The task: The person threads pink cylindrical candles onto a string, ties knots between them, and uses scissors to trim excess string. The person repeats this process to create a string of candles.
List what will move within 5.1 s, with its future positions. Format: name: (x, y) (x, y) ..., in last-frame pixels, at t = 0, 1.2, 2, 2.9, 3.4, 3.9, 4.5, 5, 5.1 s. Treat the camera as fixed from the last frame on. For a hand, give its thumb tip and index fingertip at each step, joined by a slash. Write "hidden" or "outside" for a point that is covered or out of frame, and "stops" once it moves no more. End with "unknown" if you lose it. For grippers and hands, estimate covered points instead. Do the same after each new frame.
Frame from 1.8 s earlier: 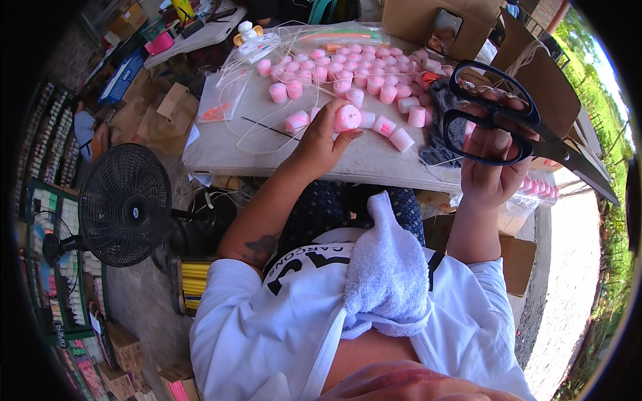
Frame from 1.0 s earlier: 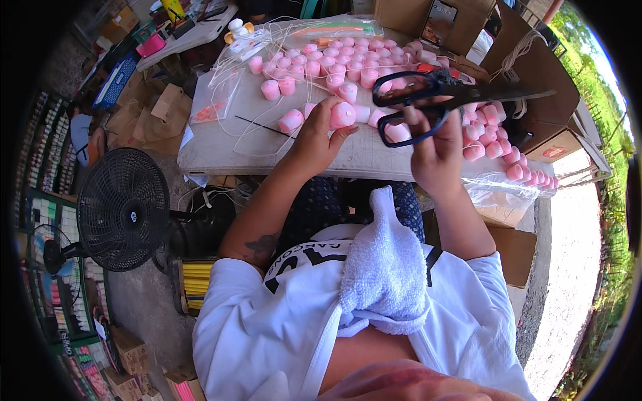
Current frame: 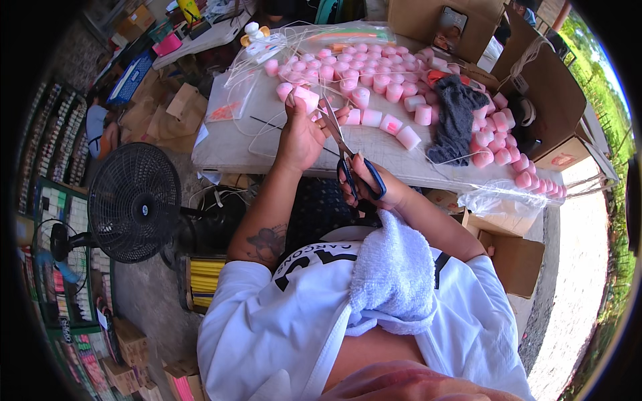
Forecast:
scissors with dark blue handles: (346, 152) (509, 156) (512, 198) (473, 201) (481, 187) (487, 185) (443, 148) (440, 136) (440, 136)
pink cylindrical candle: (304, 99) (262, 107) stops
pink cylindrical candle: (483, 158) (483, 158) (483, 158) (465, 155) (476, 153) (477, 155) (420, 146) (417, 171) (421, 174)
white wick string: hidden (453, 160) (486, 168) (484, 136) (486, 142) (482, 132) (409, 104) (450, 146) (465, 128)
left hand: (288, 97)/(317, 89) (276, 104)/(257, 91) (487, 171)/(485, 168) (491, 136)/(488, 138) (493, 149)/(491, 144) (487, 134)/(485, 131) (404, 80)/(409, 76) (460, 134)/(461, 127) (462, 146)/(466, 133)
right hand: (357, 154)/(343, 181) (486, 162)/(506, 159) (493, 199)/(506, 196) (476, 215)/(452, 214) (493, 194)/(465, 202) (490, 189)/(472, 199) (448, 158)/(456, 137) (472, 129)/(463, 119) (480, 128)/(469, 119)

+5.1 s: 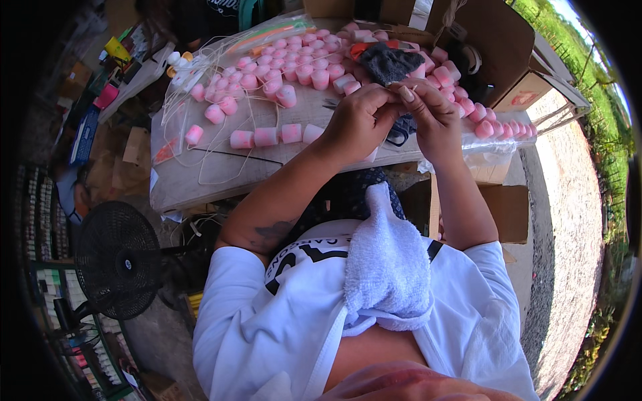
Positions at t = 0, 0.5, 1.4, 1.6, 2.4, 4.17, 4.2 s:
pink cylindrical candle: (370, 154) (336, 128) hidden hidden hidden hidden hidden
white wick string: (399, 95) (390, 114) (374, 144) (371, 143) (379, 145) (364, 144) (365, 144)
left hand: (398, 116)/(399, 101) (334, 136)/(347, 125) (367, 142)/(364, 140) (363, 142)/(362, 140) (371, 143)/(374, 143) (362, 137)/(357, 140) (362, 137)/(356, 140)
right hand: (409, 92)/(396, 85) (457, 118)/(443, 112) (379, 150)/(374, 136) (377, 148)/(368, 146) (389, 144)/(389, 140) (368, 152)/(364, 150) (368, 150)/(363, 150)

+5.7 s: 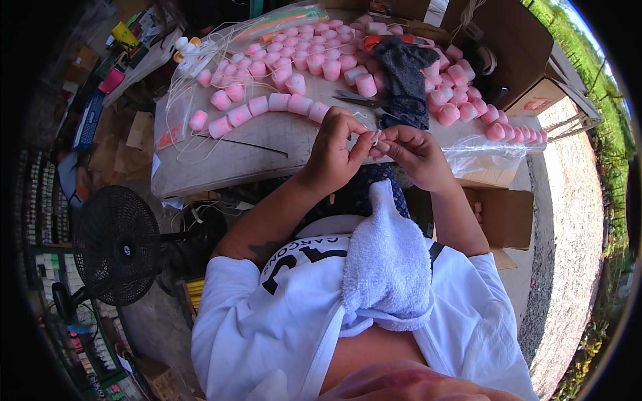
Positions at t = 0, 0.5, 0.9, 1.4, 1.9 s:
white wick string: (377, 137) (373, 130) (365, 137) (359, 122) (357, 107)
left hand: (372, 135)/(361, 131) (365, 126)/(356, 126) (364, 132)/(354, 135) (354, 117)/(348, 113) (356, 121)/(352, 115)
right hand: (384, 145)/(374, 142) (384, 141)/(378, 128) (374, 147)/(374, 136) (393, 19)/(397, 21) (383, 17)/(406, 1)

